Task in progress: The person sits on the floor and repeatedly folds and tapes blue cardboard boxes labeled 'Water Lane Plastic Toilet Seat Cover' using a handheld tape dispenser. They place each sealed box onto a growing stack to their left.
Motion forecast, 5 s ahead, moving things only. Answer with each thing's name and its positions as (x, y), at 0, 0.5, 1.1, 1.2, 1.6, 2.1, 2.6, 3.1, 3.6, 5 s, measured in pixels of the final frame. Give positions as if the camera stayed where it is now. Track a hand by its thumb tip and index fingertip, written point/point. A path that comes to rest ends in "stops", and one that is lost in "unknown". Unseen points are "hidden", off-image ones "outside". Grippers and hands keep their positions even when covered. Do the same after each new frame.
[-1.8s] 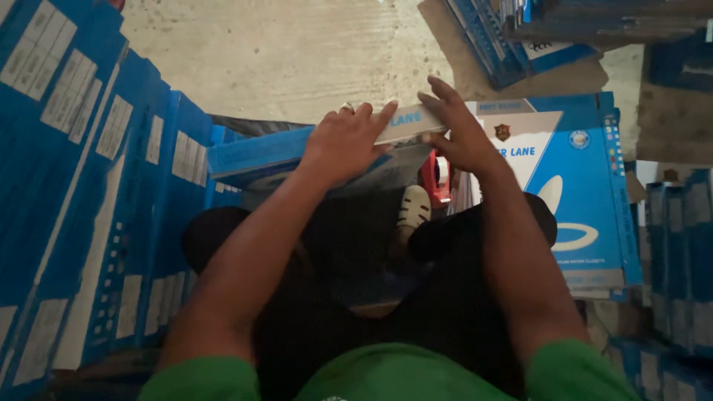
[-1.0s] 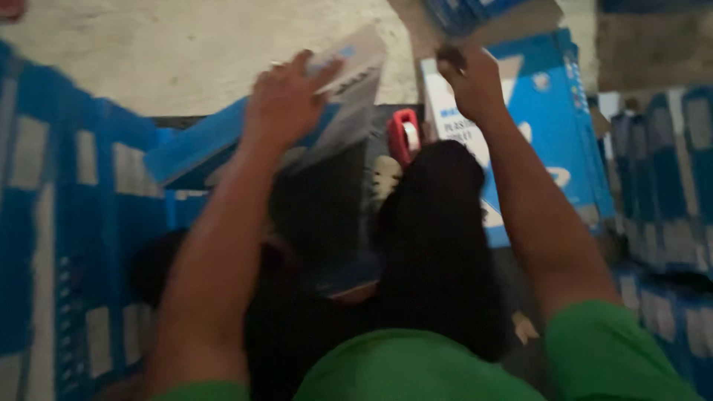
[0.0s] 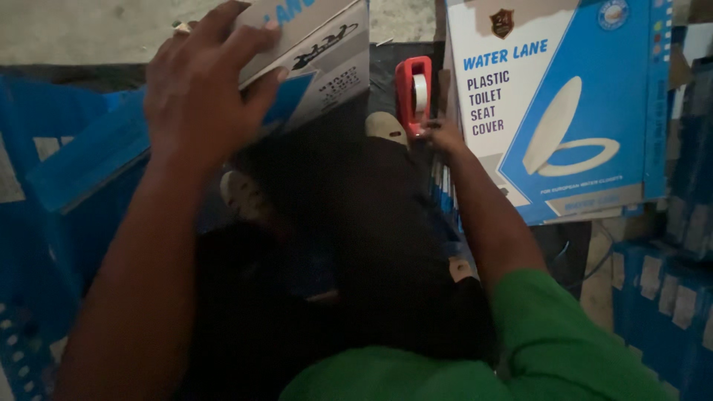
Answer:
blue and white toilet seat cover box: (217, 106) (210, 104) (213, 102) (215, 106) (219, 107) (219, 107) (214, 116) (194, 127) (190, 128) (200, 128)
left hand: (268, 73)/(265, 43) (270, 73)/(260, 42) (266, 73)/(256, 48) (264, 74)/(256, 47) (256, 79)/(240, 52) (249, 81)/(226, 56) (250, 92)/(238, 63) (270, 94)/(276, 49) (262, 110)/(266, 72) (267, 117)/(274, 81)
right hand: (421, 131)/(421, 125) (424, 119)/(430, 123) (426, 120)/(431, 121) (428, 122)/(429, 124) (428, 141)/(426, 140) (427, 150)/(428, 148) (416, 155)/(421, 158) (483, 89)/(477, 88) (338, 52)/(343, 59) (355, 68)/outside

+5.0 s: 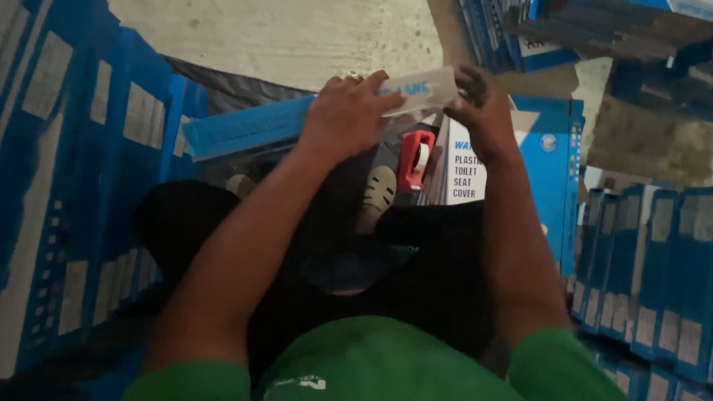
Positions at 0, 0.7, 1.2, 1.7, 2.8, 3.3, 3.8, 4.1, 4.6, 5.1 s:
blue and white toilet seat cover box: (321, 123) (312, 118) (344, 109) (355, 91) (366, 92) (360, 96) (357, 100) (346, 104) (334, 105) (350, 92)
left hand: (387, 122)/(399, 101) (383, 123)/(396, 93) (320, 133)/(337, 83) (343, 112)/(352, 78) (347, 107)/(344, 91) (345, 109)/(341, 97) (339, 110)/(340, 97) (318, 112)/(319, 101) (309, 111)/(308, 100) (338, 109)/(338, 90)
right hand: (444, 106)/(455, 69) (416, 118)/(434, 59) (437, 82)/(444, 18) (389, 82)/(387, 68) (425, 182)/(426, 173) (423, 176)/(428, 178) (424, 180)/(422, 182) (424, 192)/(421, 190) (416, 190)/(415, 192) (439, 182)/(438, 183)

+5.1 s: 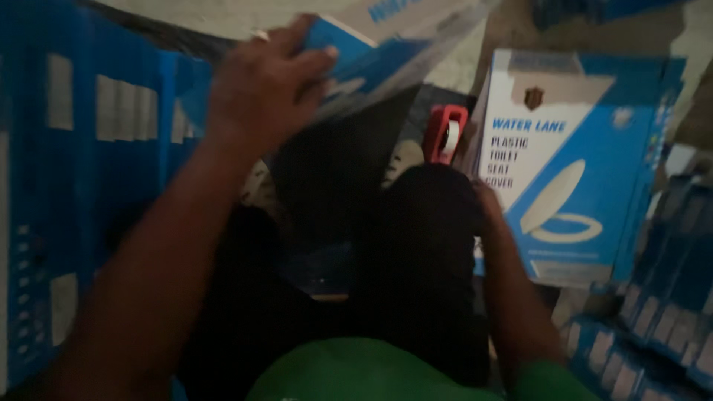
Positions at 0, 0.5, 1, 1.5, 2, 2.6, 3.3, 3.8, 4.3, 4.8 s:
blue and white toilet seat cover box: (340, 61) (337, 67) (339, 66) (341, 67) (355, 58) (341, 72) (300, 77) (344, 62) (342, 52) (339, 60)
left hand: (324, 84)/(324, 57) (324, 99)/(331, 72) (321, 103)/(327, 76) (324, 106)/(326, 80) (326, 110)/(327, 85) (319, 109)/(320, 89) (263, 114)/(243, 90) (266, 127)/(249, 96) (269, 130)/(256, 100) (274, 128)/(264, 102)
right hand: (465, 167)/(464, 169) (399, 72)/(399, 79) (380, 62)/(382, 75) (371, 52)/(380, 71) (386, 83)/(420, 72) (368, 24)/(397, 9) (543, 91)/(543, 85) (457, 171)/(460, 172) (452, 161)/(454, 159) (458, 152)/(470, 158)

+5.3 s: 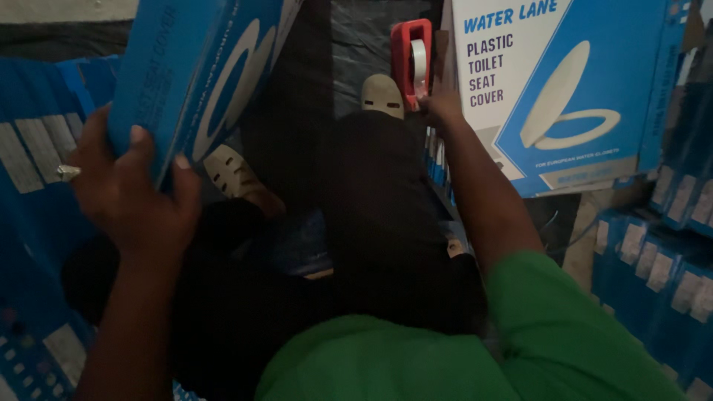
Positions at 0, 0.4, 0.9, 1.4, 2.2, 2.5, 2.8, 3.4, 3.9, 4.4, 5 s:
blue and white toilet seat cover box: (200, 61) (199, 68) (199, 67) (168, 58) (129, 50) (151, 32) (163, 28) (161, 69) (158, 80) (57, 97) hidden
left hand: (173, 158)/(144, 133) (170, 164)/(140, 130) (164, 164)/(137, 128) (159, 153)/(119, 128) (146, 163)/(89, 143) (163, 175)/(124, 131) (168, 178)/(111, 134) (177, 186)/(97, 142) (168, 197)/(113, 164) (28, 148)/outside unknown
right hand: (420, 97)/(426, 100) (426, 124)/(425, 121) (418, 124)/(417, 129) (455, 102)/(448, 99) (151, 137)/(178, 139) (168, 127)/(205, 130) (198, 129)/(217, 115) (180, 160)/(165, 100) (290, 76)/(288, 59) (383, 141)/(394, 127) (357, 152)/(371, 134)

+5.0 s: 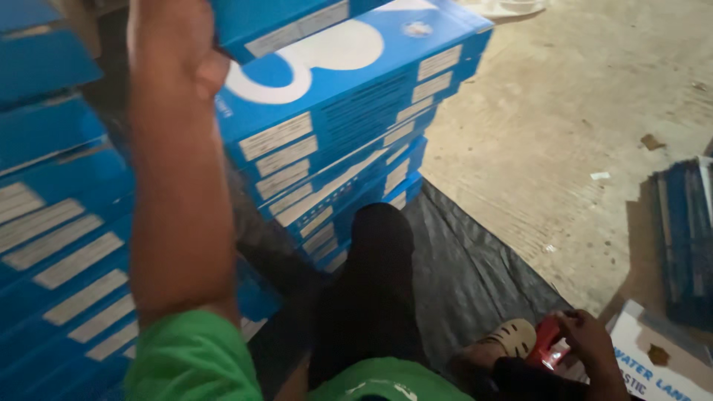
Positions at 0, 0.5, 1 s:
blue and white toilet seat cover box: (301, 17) (356, 38) (349, 56)
left hand: outside (220, 39)/(205, 48) (204, 47)/(176, 60)
right hand: (557, 313)/(564, 317) (538, 305)/(544, 301) (545, 308)/(551, 308)

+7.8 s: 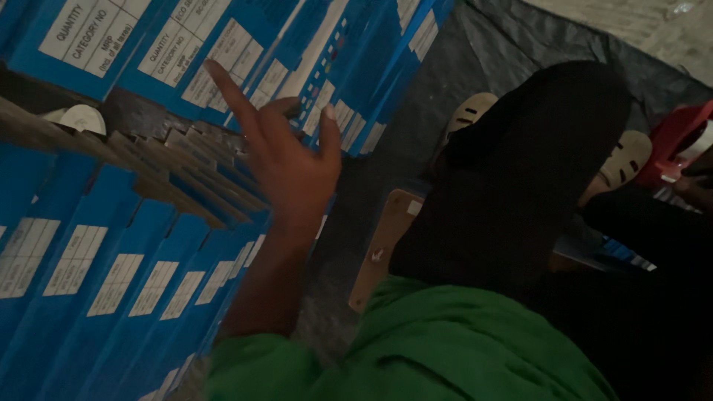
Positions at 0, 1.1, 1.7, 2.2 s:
left hand: (320, 106)/(287, 99) (416, 198)/(405, 200) (489, 189)/(479, 168) (485, 171)/(475, 156)
right hand: (673, 198)/(683, 195) (673, 180)/(696, 171) (694, 134)/(707, 137) (673, 110)/(687, 118)

